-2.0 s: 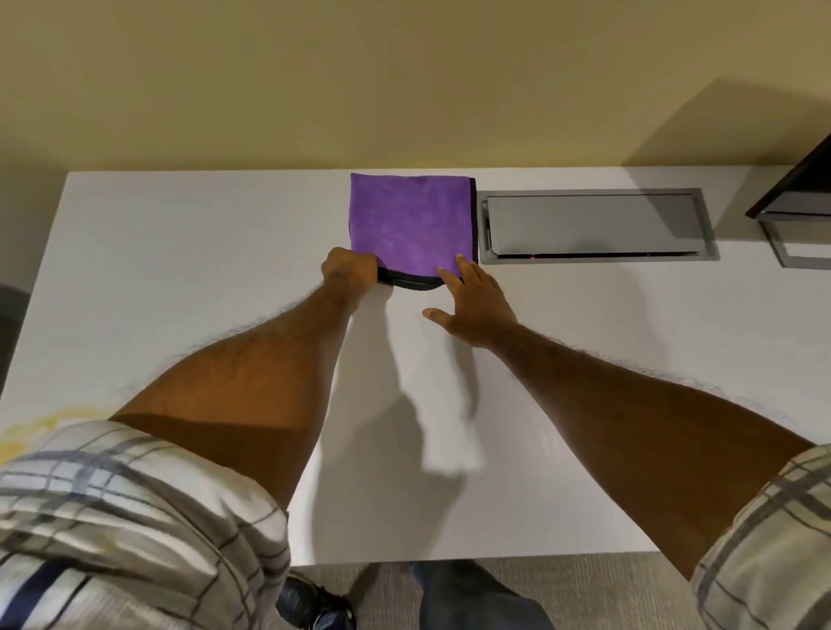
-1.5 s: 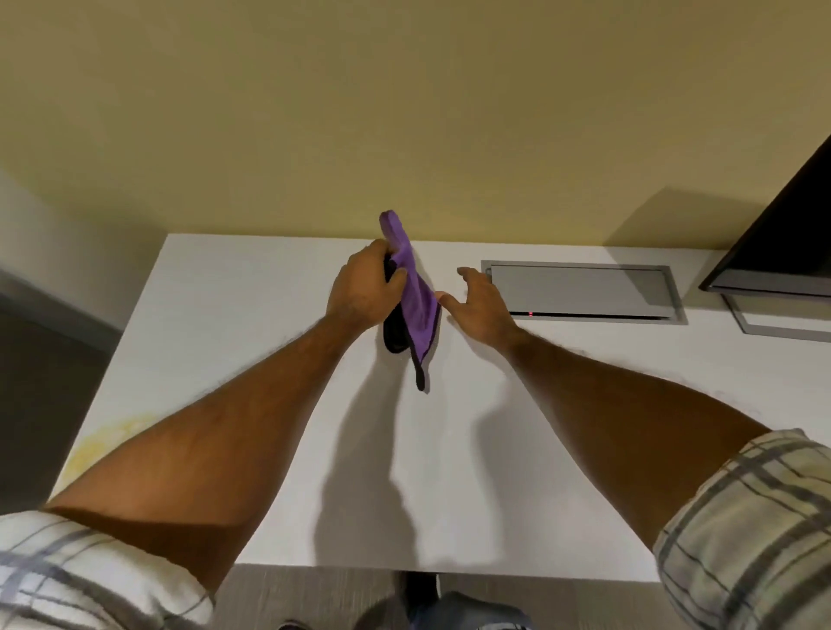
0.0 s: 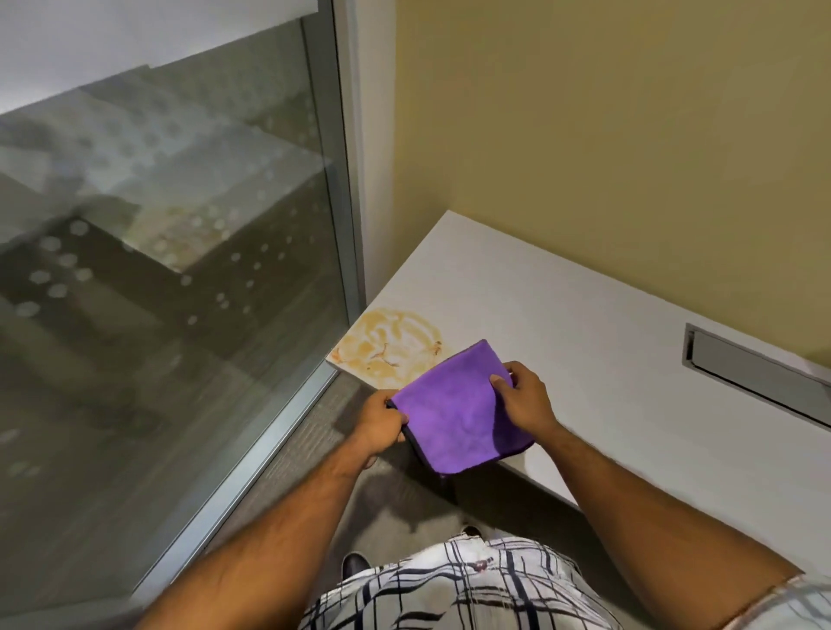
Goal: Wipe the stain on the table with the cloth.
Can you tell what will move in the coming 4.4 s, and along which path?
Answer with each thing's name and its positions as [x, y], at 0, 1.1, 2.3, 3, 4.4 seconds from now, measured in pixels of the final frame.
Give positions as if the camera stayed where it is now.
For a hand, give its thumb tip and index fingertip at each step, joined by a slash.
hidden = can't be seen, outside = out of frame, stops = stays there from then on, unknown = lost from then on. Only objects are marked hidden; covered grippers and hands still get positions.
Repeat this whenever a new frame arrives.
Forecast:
purple cloth with black trim: [460, 409] [446, 385] [451, 408] [441, 403] [416, 389]
left hand: [400, 421]/[405, 405] [353, 424]/[344, 413] [300, 435]/[278, 412] [300, 442]/[278, 421] [310, 450]/[278, 407]
right hand: [491, 375]/[492, 373] [397, 415]/[432, 362] [428, 447]/[417, 414] [436, 441]/[401, 413] [411, 435]/[378, 405]

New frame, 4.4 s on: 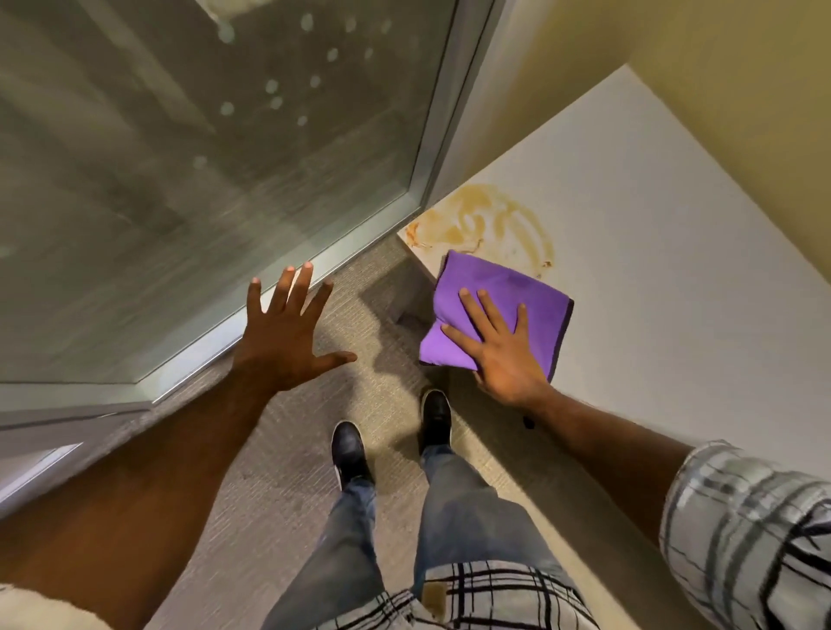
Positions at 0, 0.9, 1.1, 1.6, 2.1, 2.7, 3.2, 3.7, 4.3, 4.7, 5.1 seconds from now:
purple cloth with black trim: [500, 318] [481, 302] [457, 266] [511, 327] [488, 302] [507, 327] [544, 332] [541, 324] [543, 306] [554, 266] [565, 285]
left hand: [353, 354]/[323, 280] [341, 336]/[301, 271] [330, 338]/[292, 277] [329, 336]/[289, 275] [330, 335]/[293, 274] [337, 334]/[308, 274] [356, 332]/[329, 274] [366, 335]/[340, 281] [365, 337]/[338, 287] [347, 329]/[318, 278] [336, 328]/[305, 280]
right hand: [472, 369]/[448, 322] [457, 343]/[427, 302] [429, 308]/[405, 264] [478, 365]/[467, 323] [453, 337]/[439, 293] [471, 361]/[460, 314] [504, 343]/[514, 305] [506, 328]/[514, 292] [516, 300]/[521, 270] [521, 247]/[541, 226] [537, 262]/[559, 239]

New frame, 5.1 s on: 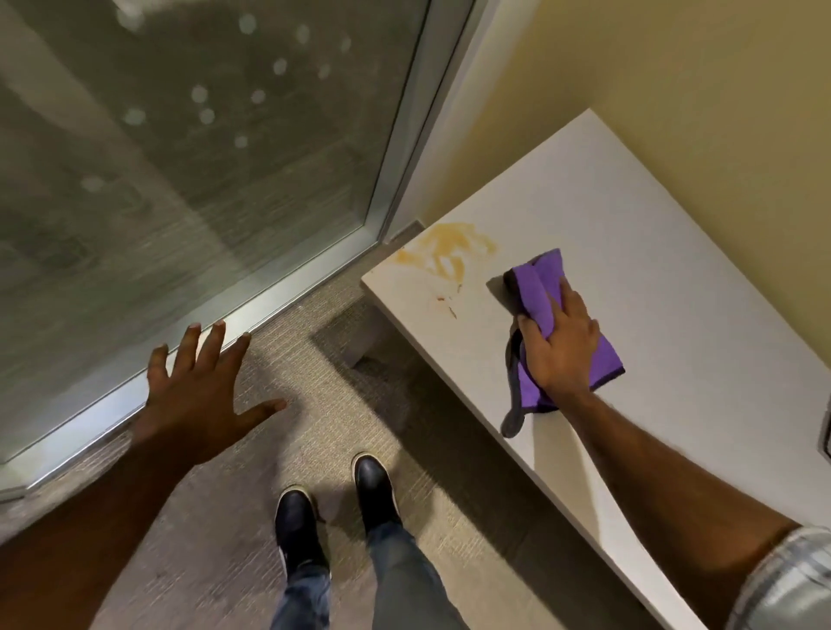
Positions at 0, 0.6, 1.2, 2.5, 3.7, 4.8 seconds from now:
purple cloth with black trim: [558, 333] [507, 327] [485, 342] [460, 235] [478, 389] [397, 288]
left hand: [282, 395]/[242, 332] [282, 393]/[244, 345] [281, 390]/[244, 343] [273, 416]/[232, 372] [281, 420]/[241, 383] [259, 423]/[228, 383]
right hand: [526, 307]/[546, 280] [471, 323]/[479, 277] [452, 353]/[454, 297] [412, 212]/[436, 220] [451, 454]/[457, 414] [357, 293]/[356, 258]

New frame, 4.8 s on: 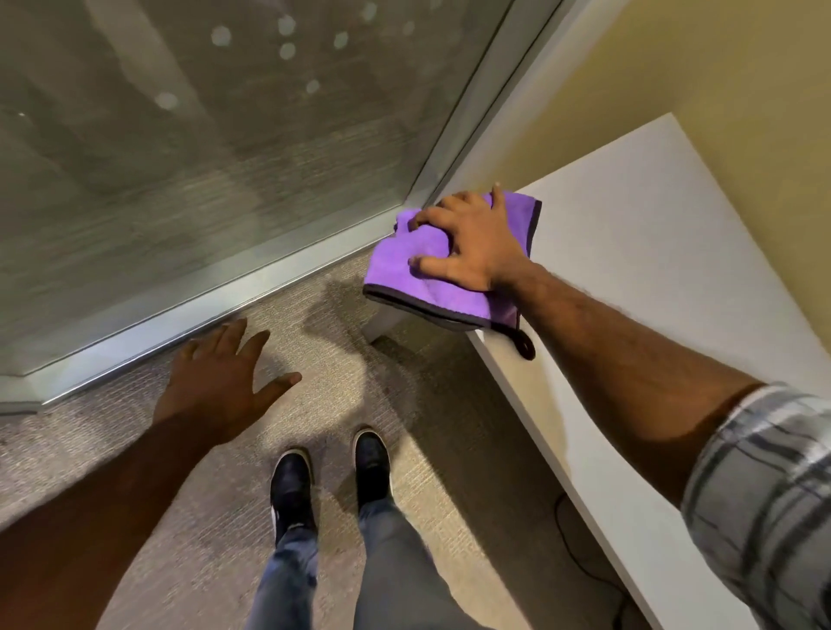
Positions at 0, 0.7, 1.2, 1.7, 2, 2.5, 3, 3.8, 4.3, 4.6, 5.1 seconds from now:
purple cloth with black trim: [453, 260] [536, 212] [479, 253] [486, 294] [546, 402] [642, 452] [644, 374] [576, 213] [570, 311] [599, 404] [626, 484]
left hand: [294, 372]/[264, 329] [260, 395]/[234, 348] [289, 366]/[258, 318] [326, 363]/[296, 312] [358, 362]/[331, 313] [395, 324]/[363, 273] [508, 280]/[488, 206] [511, 248]/[487, 188] [530, 291]/[498, 229] [546, 347]/[514, 277] [606, 438]/[565, 385]
right hand: [414, 257]/[415, 223] [506, 172]/[513, 177] [418, 251]/[438, 224] [454, 334]/[437, 309] [522, 445]/[502, 399] [623, 456]/[621, 427] [592, 349]/[638, 325] [526, 215]/[554, 176] [527, 343]/[537, 294] [544, 435]/[557, 378] [561, 537]/[578, 479]

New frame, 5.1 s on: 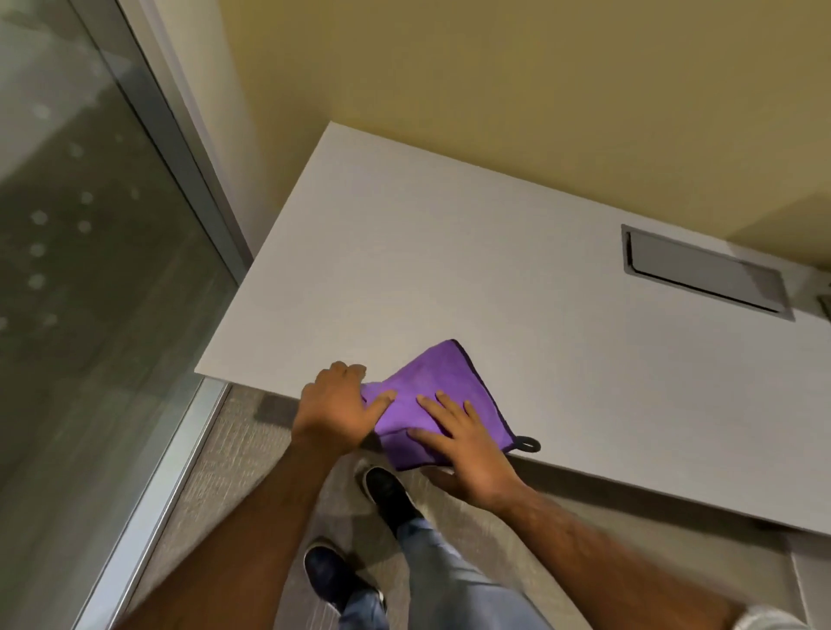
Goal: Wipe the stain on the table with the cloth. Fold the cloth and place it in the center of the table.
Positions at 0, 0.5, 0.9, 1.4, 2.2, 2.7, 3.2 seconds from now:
purple cloth with black trim: [436, 404] [434, 409] [443, 413] [467, 355] [634, 258] [619, 239] [588, 234]
left hand: [391, 394]/[362, 375] [381, 402]/[375, 387] [414, 377]/[413, 376] [456, 328]/[466, 294] [622, 191]/[626, 178] [593, 193]/[590, 184] [573, 197]/[557, 179]
right hand: [425, 470]/[409, 427] [462, 390]/[460, 359] [460, 387]/[441, 352] [515, 350]/[517, 322] [695, 254]/[708, 234] [663, 234]/[661, 228] [629, 225]/[633, 221]

